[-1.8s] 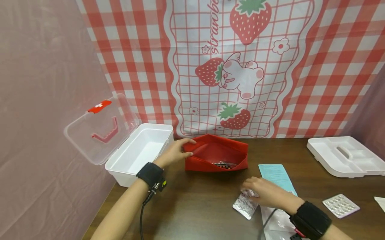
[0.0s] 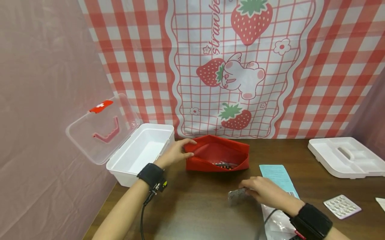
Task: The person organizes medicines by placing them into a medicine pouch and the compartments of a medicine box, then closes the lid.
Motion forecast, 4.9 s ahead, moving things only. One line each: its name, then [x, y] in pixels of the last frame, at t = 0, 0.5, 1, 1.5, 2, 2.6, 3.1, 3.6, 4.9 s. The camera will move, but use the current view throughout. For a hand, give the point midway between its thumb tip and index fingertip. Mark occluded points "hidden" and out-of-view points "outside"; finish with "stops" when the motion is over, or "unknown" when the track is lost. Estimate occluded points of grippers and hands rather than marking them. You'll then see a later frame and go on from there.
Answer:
silver foil blister pack: [238, 195] [228, 162] [216, 154] [211, 160] [210, 162] hidden hidden hidden hidden
right hand: [245, 190] [238, 161] [225, 153] [218, 158] [213, 163] [211, 163] [220, 159] [239, 165] [273, 211]

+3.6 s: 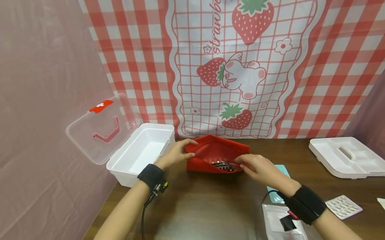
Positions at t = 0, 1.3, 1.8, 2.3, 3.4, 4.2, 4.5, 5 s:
clear packet of white gauze: [280, 224] [284, 227] [284, 229] [273, 219] [228, 157] [214, 157] [211, 155] [210, 156]
right hand: [240, 165] [274, 211] [281, 215] [275, 204] [243, 153] [224, 153] [220, 151] [219, 153]

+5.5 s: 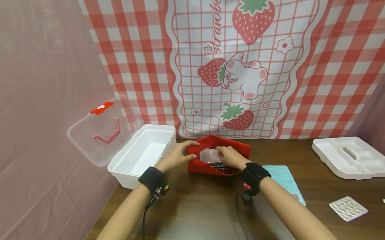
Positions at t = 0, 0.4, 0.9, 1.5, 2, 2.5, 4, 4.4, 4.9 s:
right hand: [220, 154] [223, 153] [225, 149] [224, 148] [229, 149] [245, 147] [281, 177] [281, 175] [285, 172]

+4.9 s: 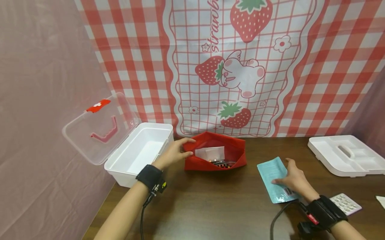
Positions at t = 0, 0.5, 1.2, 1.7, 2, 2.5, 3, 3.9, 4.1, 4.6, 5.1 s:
light blue flat sachet: [277, 180] [275, 169] [256, 158] [228, 150] [216, 150] [210, 153] stops
right hand: [282, 170] [278, 164] [263, 159] [237, 150] [227, 149] [221, 152] [219, 154] [219, 154] [218, 153] [218, 145] [217, 145]

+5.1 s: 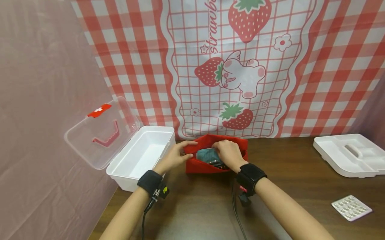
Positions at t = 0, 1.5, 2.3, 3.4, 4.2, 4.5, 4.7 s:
light blue flat sachet: [209, 156] [226, 158] [226, 158] [226, 158] hidden hidden hidden
right hand: [218, 147] [193, 160] [198, 161] [206, 159] [223, 156] [230, 154] [235, 152]

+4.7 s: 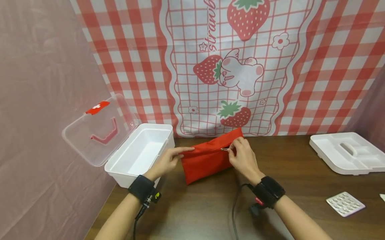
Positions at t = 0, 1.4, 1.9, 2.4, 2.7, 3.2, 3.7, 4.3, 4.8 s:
red zippered pouch: [212, 156] [211, 160] [211, 160] [210, 161] [209, 163] [206, 158] [182, 145] [148, 140] [135, 139]
left hand: [192, 152] [187, 152] [186, 154] [191, 167] [195, 169] [189, 163] [164, 153] [132, 150] [124, 148]
right hand: [233, 150] [254, 148] [252, 151] [242, 163] [242, 163] [239, 153] [220, 134] [188, 130] [165, 143]

